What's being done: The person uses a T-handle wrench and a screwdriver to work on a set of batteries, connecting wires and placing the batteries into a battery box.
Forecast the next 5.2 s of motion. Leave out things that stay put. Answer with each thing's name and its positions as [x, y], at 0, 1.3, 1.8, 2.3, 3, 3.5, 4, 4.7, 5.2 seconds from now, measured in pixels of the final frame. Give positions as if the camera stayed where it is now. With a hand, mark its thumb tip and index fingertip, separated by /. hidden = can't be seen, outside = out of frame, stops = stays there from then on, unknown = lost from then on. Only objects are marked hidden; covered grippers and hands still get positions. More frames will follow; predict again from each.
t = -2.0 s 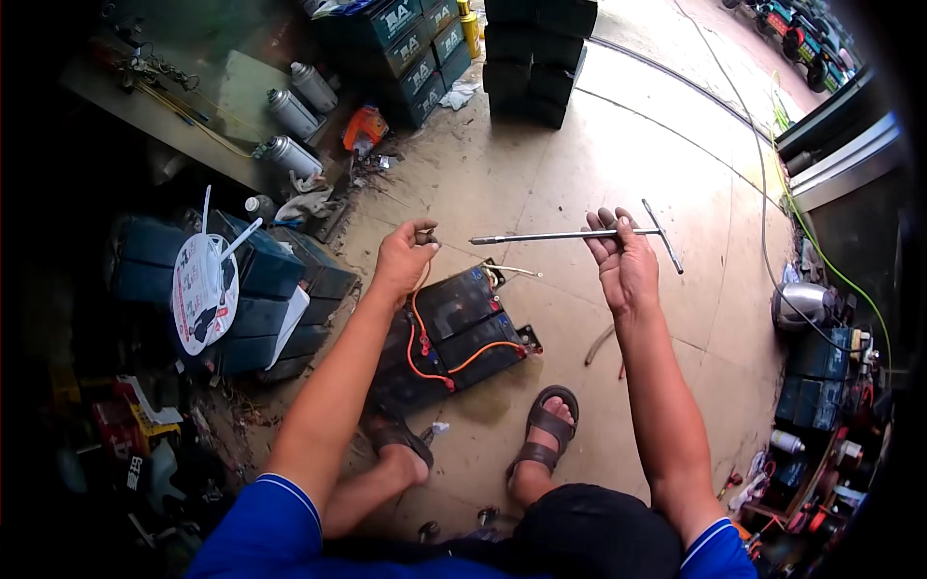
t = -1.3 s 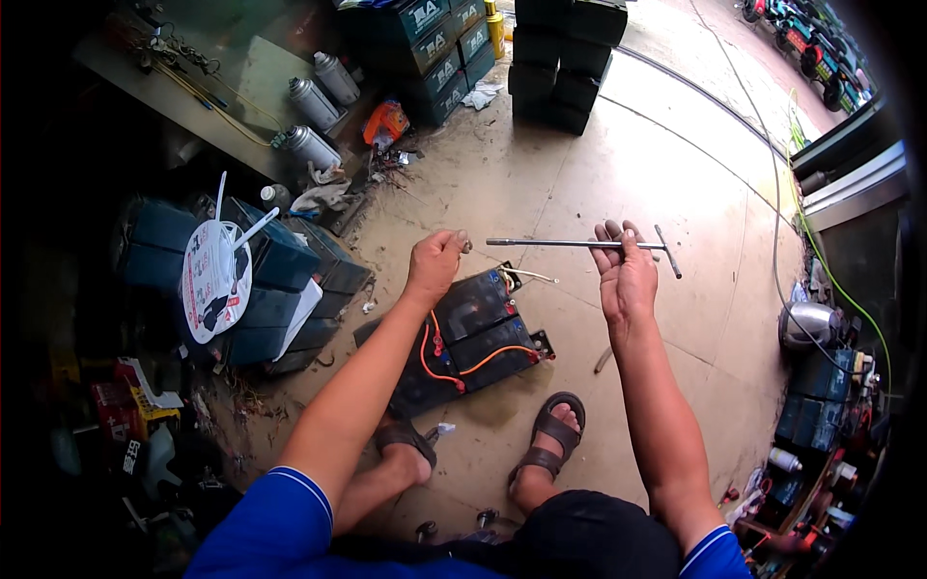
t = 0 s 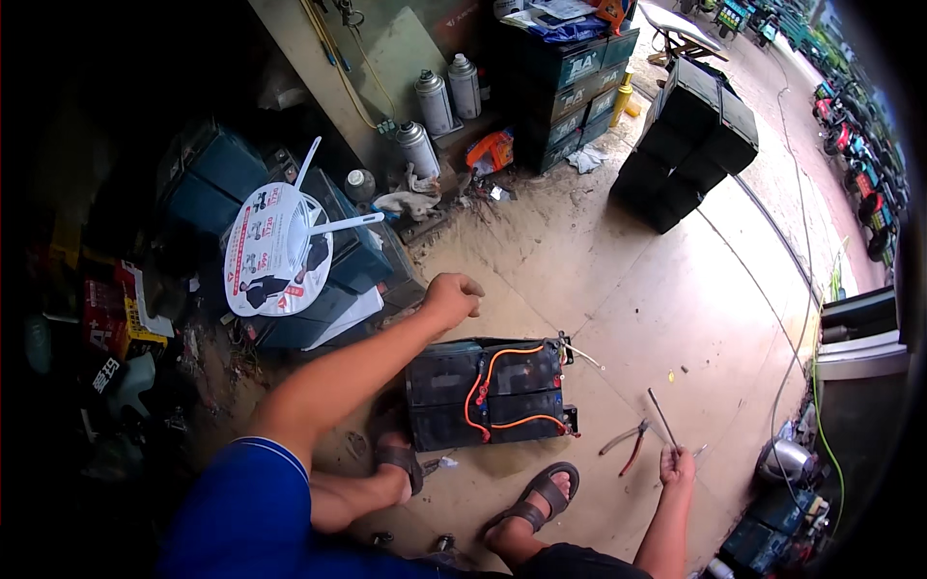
handful of small screws: hidden [329, 435] [333, 425] [337, 418] [343, 411] [341, 411] [344, 407] [322, 403] hidden
left hand: [478, 302]/[479, 295] [330, 434]/[335, 427] [333, 426]/[339, 420] [336, 417]/[341, 411] [342, 416]/[347, 408] [341, 416]/[347, 409] [338, 401]/[347, 401] [315, 391]/[319, 389] [216, 317]/[216, 315]
right hand: [681, 444]/[675, 443] [417, 258]/[408, 254] [444, 260]/[447, 255] [438, 244]/[443, 240] [437, 244]/[439, 243] [433, 242]/[431, 238] [450, 268]/[457, 266] [461, 443]/[456, 435] [583, 514]/[583, 491]

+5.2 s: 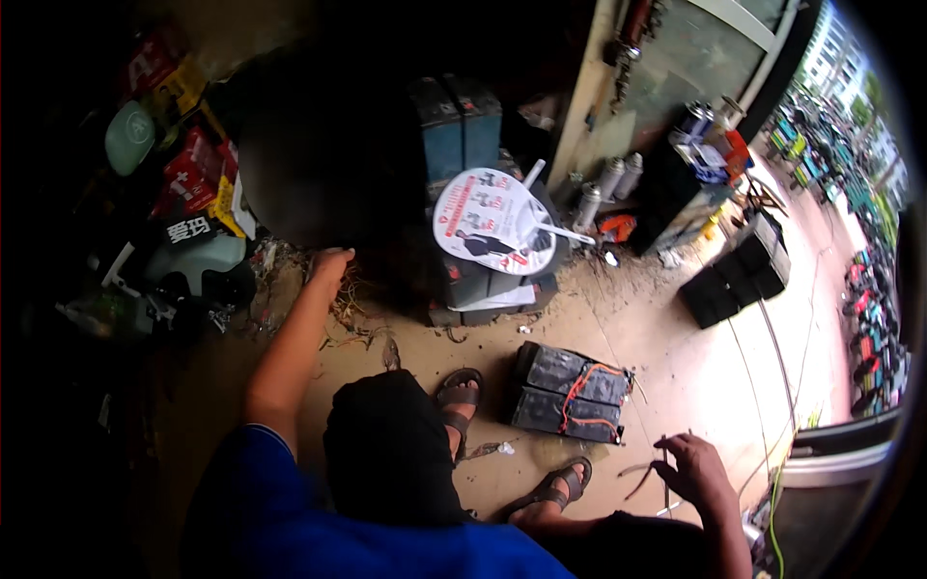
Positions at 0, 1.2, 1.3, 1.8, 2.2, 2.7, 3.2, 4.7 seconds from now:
black battery pair with orange wires: [545, 389] [545, 389] [545, 389] [545, 389] [544, 372] [552, 385] [604, 404] [600, 388]
left hand: [352, 250]/[341, 249] [532, 420]/[536, 400] [527, 400]/[536, 369] [550, 402]/[544, 382] [559, 383]/[559, 391] [547, 378]/[548, 384] [591, 384]/[593, 389] [554, 417]/[545, 384]
right hand: [654, 466]/[658, 448] [680, 468]/[681, 459] [659, 458]/[660, 453] [580, 446]/[582, 440] [580, 434]/[580, 429] [576, 439]/[579, 434] [590, 452]/[591, 447] [600, 419]/[627, 416]

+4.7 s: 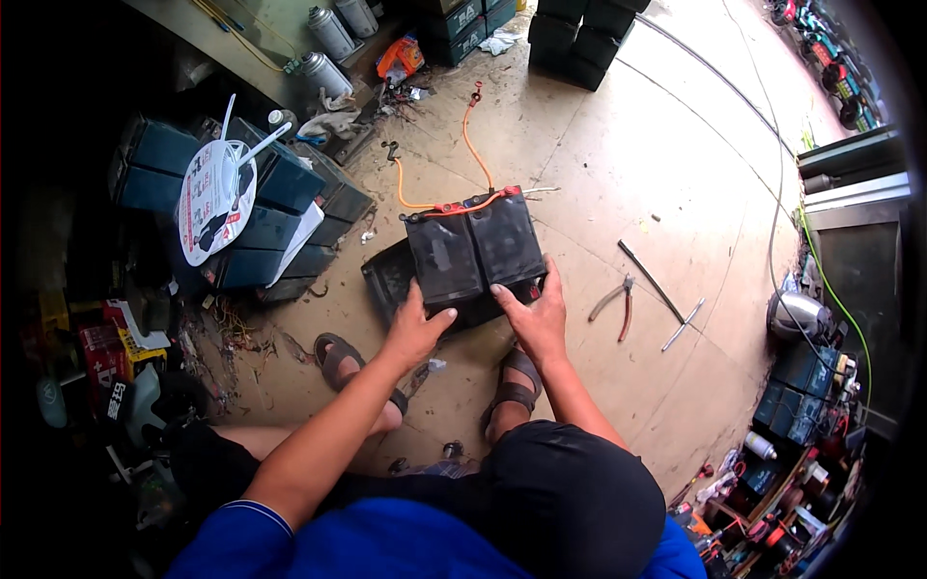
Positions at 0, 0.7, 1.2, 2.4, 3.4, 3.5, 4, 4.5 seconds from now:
left hand: [450, 311]/[425, 276] [451, 305]/[435, 276] [451, 303]/[440, 277] [427, 319]/[426, 301] [422, 355]/[402, 342] [434, 367]/[419, 366] [387, 428]/[396, 393] [421, 414]/[419, 387]
right hand: [500, 288]/[547, 257] [519, 355]/[513, 353] [503, 361]/[506, 359] [506, 359]/[510, 355] [514, 391]/[533, 396] [512, 385]/[527, 390] [509, 369]/[521, 375] [510, 375]/[520, 380]

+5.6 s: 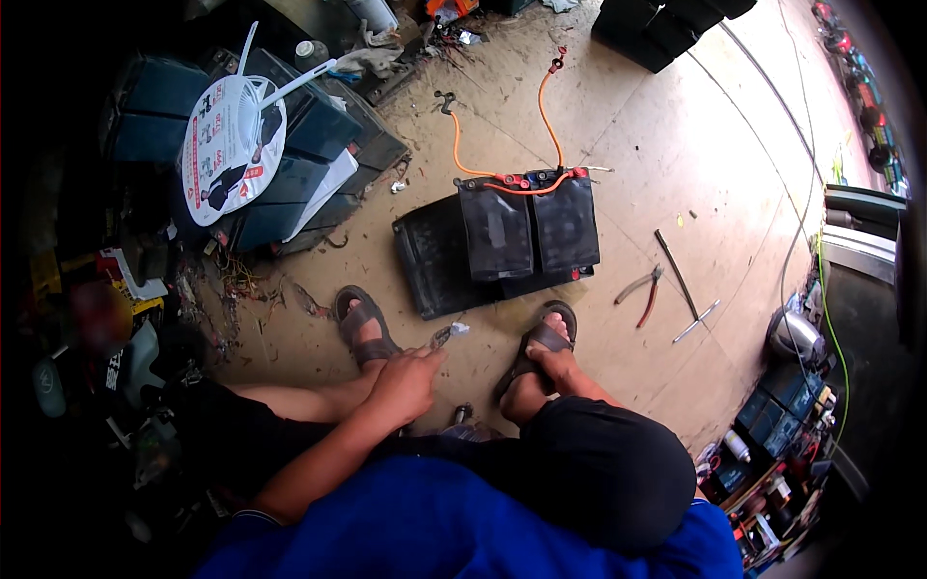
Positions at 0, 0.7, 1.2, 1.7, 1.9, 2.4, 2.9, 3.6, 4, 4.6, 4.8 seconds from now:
metal T-handle wrench: [681, 281] [681, 281] [681, 281] [681, 281] [681, 281] [681, 281] [681, 281] [681, 281] [680, 277] [681, 300] [675, 301]
red-handled pliers: [646, 289] [646, 289] [646, 289] [646, 289] [646, 289] [646, 289] [646, 289] [636, 289] [629, 297] stops
left hand: [434, 380]/[439, 360] [441, 389]/[442, 362] [443, 391]/[443, 364] [444, 393]/[445, 363] [442, 392]/[442, 364] [440, 392]/[439, 364] [439, 392]/[440, 364] [441, 387]/[442, 356] [456, 339]/[439, 301] [491, 249]/[462, 224] [491, 256]/[446, 222]
right hand: [530, 348]/[537, 351] [531, 345]/[540, 351] [533, 347]/[540, 354] [558, 344]/[569, 347] [558, 333]/[565, 324] [549, 341]/[556, 324] [559, 333]/[566, 319] [619, 299]/[645, 284] [679, 299]/[692, 286] [667, 320]/[673, 313] [661, 314]/[665, 307]

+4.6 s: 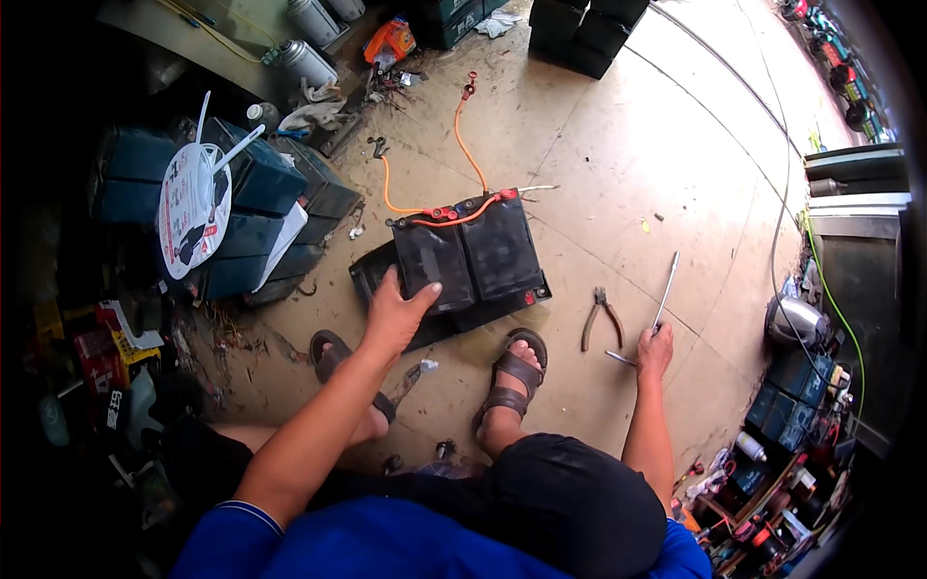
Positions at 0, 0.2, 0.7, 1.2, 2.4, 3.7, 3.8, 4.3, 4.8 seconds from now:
metal T-handle wrench: [660, 308] [652, 310] [618, 284] [617, 287] [591, 288] [440, 423] [458, 407] [490, 340] [483, 339]
left hand: [436, 284]/[411, 262] [438, 291]/[396, 262] [496, 360]/[495, 339] [500, 359]/[490, 343] [477, 406]/[493, 381] [292, 355]/[298, 298] [294, 353]/[302, 290] [298, 353]/[309, 293] [301, 355]/[311, 301]
right hand: [650, 331]/[656, 324] [641, 327]/[645, 318] [613, 310]/[620, 292] [611, 316]/[619, 298] [594, 320]/[588, 307] [529, 380]/[556, 370] [535, 353]/[560, 346] [558, 279]/[580, 271] [531, 285]/[542, 259]

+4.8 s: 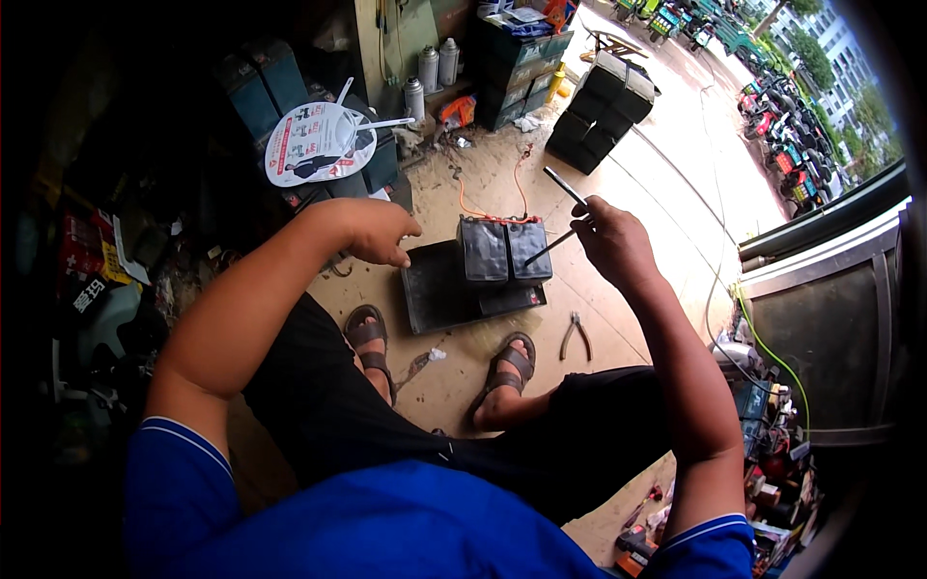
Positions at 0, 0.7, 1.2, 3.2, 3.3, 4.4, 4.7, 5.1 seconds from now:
metal T-handle wrench: [559, 240] [557, 237] [554, 238] [560, 214] stops
left hand: [403, 264]/[416, 234] [405, 268]/[417, 236] [408, 269]/[416, 238] [490, 267]/[476, 263] [489, 267]/[477, 262] [469, 283]/[473, 252] stops
right hand: [578, 225]/[582, 216] [575, 221]/[578, 210] [572, 217]/[576, 205] [579, 204]/[590, 200] stops

